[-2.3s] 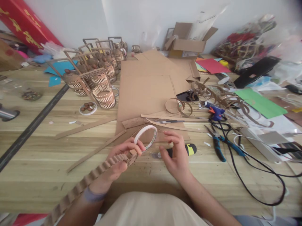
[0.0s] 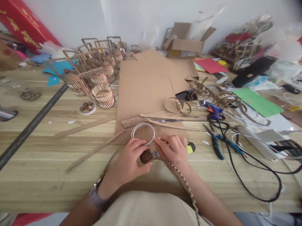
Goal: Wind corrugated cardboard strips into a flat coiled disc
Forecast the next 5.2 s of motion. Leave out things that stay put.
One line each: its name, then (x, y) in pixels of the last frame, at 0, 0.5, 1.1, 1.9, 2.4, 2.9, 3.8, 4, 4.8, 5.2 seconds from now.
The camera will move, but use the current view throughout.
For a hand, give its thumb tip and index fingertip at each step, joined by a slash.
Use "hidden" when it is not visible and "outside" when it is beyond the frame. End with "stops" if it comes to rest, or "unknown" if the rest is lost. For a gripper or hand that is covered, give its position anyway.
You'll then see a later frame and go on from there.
coiled corrugated cardboard strip: (146, 156) (149, 161) (146, 151) (148, 150) (148, 151) (148, 152) (147, 152) (148, 153) (149, 156) (148, 153)
small white piece of tape backing: hidden hidden (162, 136) (154, 147) (153, 147) (152, 148) (150, 147) (149, 148) (151, 151) (151, 150)
left hand: (147, 160)/(151, 152) (151, 167)/(155, 157) (147, 153)/(149, 145) (151, 154)/(152, 144) (153, 156)/(152, 145) (152, 155)/(151, 152) (149, 155)/(147, 151) (149, 156)/(148, 151) (151, 159)/(154, 149) (150, 155)/(153, 145)
right hand: (158, 139)/(154, 140) (160, 141)/(157, 143) (162, 137)/(163, 137) (155, 147)/(153, 147) (153, 147)/(152, 147) (152, 145)/(151, 148) (150, 146)/(150, 147) (150, 148)/(149, 140) (147, 156)/(147, 141) (147, 155)/(147, 141)

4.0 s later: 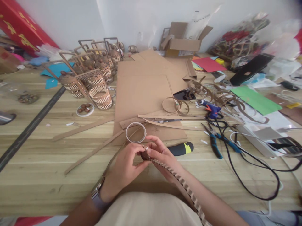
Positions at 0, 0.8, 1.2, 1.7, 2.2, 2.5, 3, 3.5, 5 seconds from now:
coiled corrugated cardboard strip: (145, 154) (146, 157) (146, 154) (145, 154) (141, 149) (142, 149) stops
small white piece of tape backing: (147, 148) (149, 152) (149, 150) (148, 146) (143, 143) (144, 143) (145, 144) stops
left hand: (147, 157)/(146, 152) (148, 159)/(151, 150) (147, 156)/(150, 146) (144, 149)/(148, 143) (140, 146)/(139, 139) (142, 146)/(141, 140) (143, 147)/(142, 141) stops
right hand: (147, 149)/(146, 140) (144, 157)/(144, 142) (145, 155)/(144, 141) (146, 149)/(145, 145) (148, 153)/(142, 147) (151, 143)/(148, 147) (150, 145)/(147, 148) (150, 146)/(147, 149) (152, 147)/(149, 152)

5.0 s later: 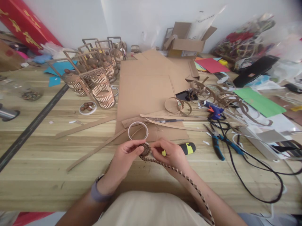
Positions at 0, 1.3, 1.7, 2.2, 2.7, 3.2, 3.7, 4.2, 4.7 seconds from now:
coiled corrugated cardboard strip: (145, 149) (147, 154) (144, 150) (139, 142) (143, 144) (139, 143) (141, 145) (145, 151) (148, 156)
small white piece of tape backing: (149, 144) (200, 122) (194, 121) stops
left hand: (145, 147)/(145, 141) (146, 151)/(146, 143) (145, 146)/(144, 140) (139, 140)/(137, 134) (143, 142)/(140, 136) (140, 140)/(140, 135) (141, 143)/(141, 137) (145, 152)/(144, 145) (147, 156)/(148, 152)
right hand: (154, 146)/(152, 152) (204, 125)/(206, 122) (211, 123)/(206, 119) (199, 125)/(194, 124) (151, 157)/(148, 147) (148, 167)/(144, 168) (154, 159)/(153, 159) (151, 151)/(150, 150) (151, 154)/(150, 150)

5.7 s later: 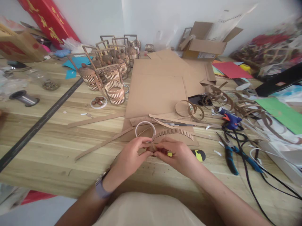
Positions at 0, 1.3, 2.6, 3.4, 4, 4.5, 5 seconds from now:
coiled corrugated cardboard strip: (152, 148) (152, 146) (153, 147) (149, 146) (145, 144) (151, 156) (151, 155)
left hand: (149, 151)/(151, 143) (149, 148)/(151, 149) (148, 150)/(150, 156) (150, 150)/(152, 137) (148, 148)/(148, 139) (154, 163)/(156, 148) (154, 162)/(155, 148)
right hand: (156, 152)/(153, 154) (157, 144)/(156, 148) (158, 148)/(155, 152) (150, 146)/(157, 151) (149, 142)/(147, 140) (155, 139)/(159, 124) (160, 137)/(160, 125)

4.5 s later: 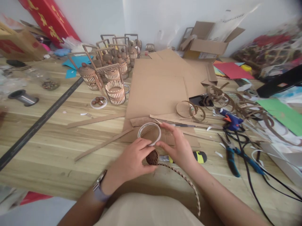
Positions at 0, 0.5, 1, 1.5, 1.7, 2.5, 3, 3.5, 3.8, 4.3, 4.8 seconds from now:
coiled corrugated cardboard strip: (152, 157) (151, 156) (150, 155) (153, 158) (154, 159) (150, 147) (150, 148) (150, 149) (150, 150) stops
left hand: (155, 165)/(157, 149) (154, 163)/(156, 149) (152, 160)/(154, 149) (157, 165)/(157, 151) (158, 167)/(158, 153) (154, 153)/(152, 139) (154, 154)/(152, 140) (155, 154)/(153, 141) (154, 154)/(153, 141) (156, 158)/(156, 143) (154, 155)/(155, 145)
right hand: (156, 140)/(160, 125) (161, 139)/(161, 126) (167, 134)/(161, 131) (164, 136)/(161, 138) (170, 131)/(168, 133) (158, 145)/(157, 145) (156, 145)/(156, 146) (155, 146)/(155, 145) (155, 147)/(153, 144) (158, 147)/(157, 146) (157, 153)/(151, 148)

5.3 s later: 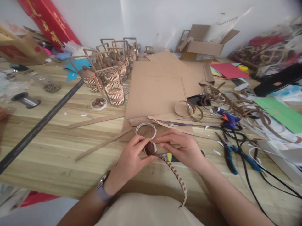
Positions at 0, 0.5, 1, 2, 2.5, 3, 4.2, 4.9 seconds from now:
left hand: (153, 153)/(154, 141) (150, 152)/(151, 141) (150, 153)/(152, 142) (149, 152)/(151, 144) (149, 152)/(152, 143) (147, 150)/(150, 145) (149, 152)/(150, 147) (149, 151)/(149, 144)
right hand: (159, 144)/(153, 142) (156, 147)/(153, 149) (157, 147)/(153, 149) (157, 146)/(152, 148) (156, 146)/(152, 149) stops

